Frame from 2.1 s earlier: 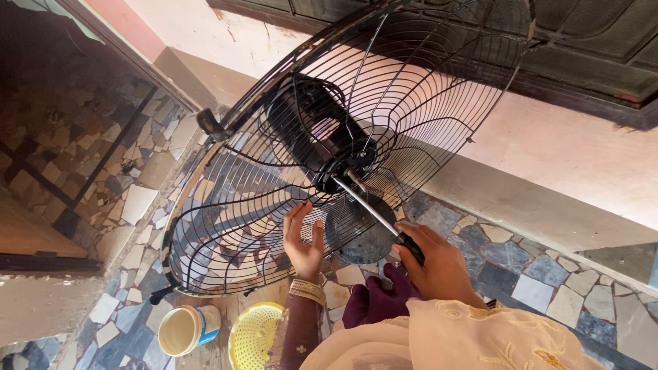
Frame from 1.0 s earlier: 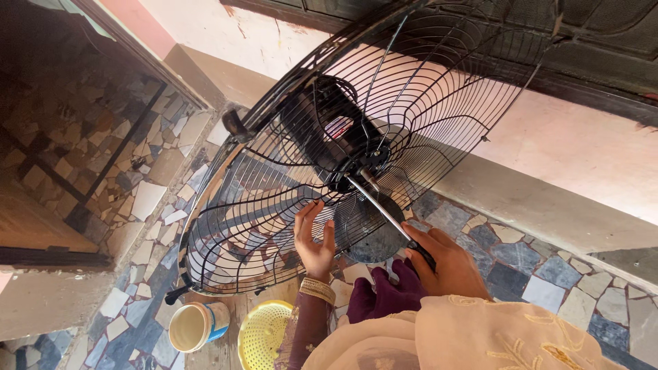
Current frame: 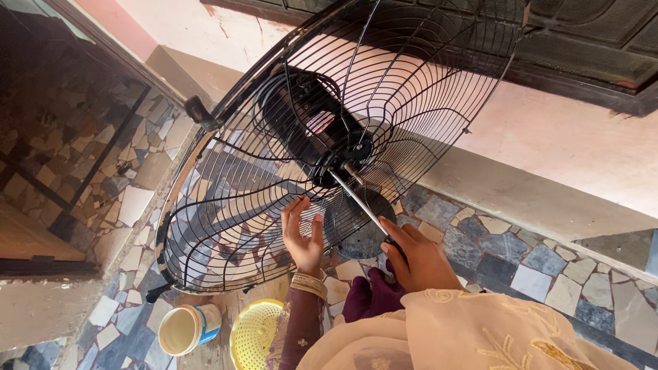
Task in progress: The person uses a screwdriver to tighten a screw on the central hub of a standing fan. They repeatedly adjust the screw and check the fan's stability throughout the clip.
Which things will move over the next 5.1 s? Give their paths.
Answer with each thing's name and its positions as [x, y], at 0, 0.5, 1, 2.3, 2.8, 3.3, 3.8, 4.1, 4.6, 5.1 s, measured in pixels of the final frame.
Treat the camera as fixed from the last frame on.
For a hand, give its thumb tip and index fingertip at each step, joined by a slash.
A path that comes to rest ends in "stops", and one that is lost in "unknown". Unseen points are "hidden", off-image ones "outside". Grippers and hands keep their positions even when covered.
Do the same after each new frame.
black-handled screwdriver: [370, 213] [369, 219] [371, 211] [373, 214] [367, 218] [396, 268] outside outside [230, 328] [230, 328]
left hand: [317, 215]/[308, 199] [318, 214]/[308, 199] [313, 215]/[306, 200] [319, 212]/[309, 194] [308, 217]/[301, 199] [388, 296]/[396, 283] outside outside [292, 363]/[277, 357] outside
right hand: [385, 247]/[383, 216] [381, 250]/[379, 229] [388, 241]/[384, 213] [381, 240]/[376, 214] [377, 240]/[367, 222] [407, 296]/[398, 277] outside outside outside [329, 311]/[333, 301]

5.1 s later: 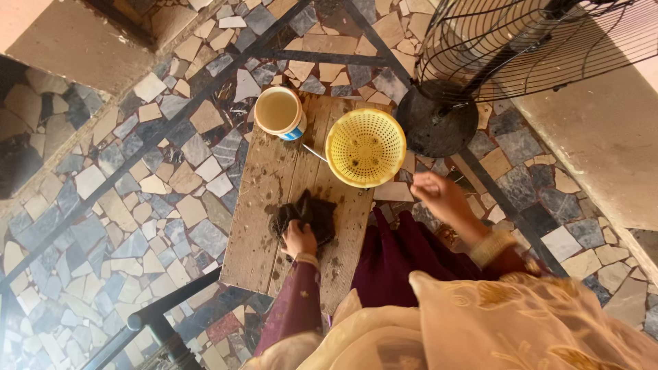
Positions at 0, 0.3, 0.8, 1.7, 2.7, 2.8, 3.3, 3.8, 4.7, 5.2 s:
dark cleaning rag: [305, 220] [319, 223] [553, 271] outside outside outside outside outside outside outside
left hand: [307, 225]/[298, 220] [305, 223]/[303, 223] [488, 235]/[492, 224] [595, 133]/[572, 128] [575, 135]/[569, 119] [578, 135]/[571, 120] [594, 132]/[586, 112] [599, 128]/[585, 114] [596, 123]/[586, 109] [594, 125]/[583, 115]
right hand: [411, 189]/[414, 180] [388, 185]/[385, 178] [494, 225]/[490, 220] [644, 13]/[645, 16] [644, 19]/[632, 19] [643, 15]/[638, 16] outside outside outside outside

